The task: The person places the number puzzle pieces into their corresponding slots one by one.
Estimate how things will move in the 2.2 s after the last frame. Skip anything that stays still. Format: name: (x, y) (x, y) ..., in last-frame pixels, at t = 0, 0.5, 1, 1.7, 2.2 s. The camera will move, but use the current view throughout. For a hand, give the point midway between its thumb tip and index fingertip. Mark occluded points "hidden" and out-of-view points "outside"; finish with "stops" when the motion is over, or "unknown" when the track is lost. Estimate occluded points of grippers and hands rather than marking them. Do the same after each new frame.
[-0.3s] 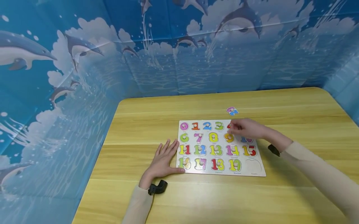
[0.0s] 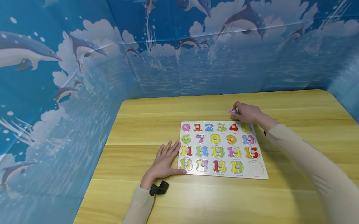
pink and blue number 20 puzzle piece: (234, 113) (234, 113) (234, 112) (249, 143) (253, 165)
right hand: (238, 113) (238, 112) (240, 111) (257, 145) (262, 165)

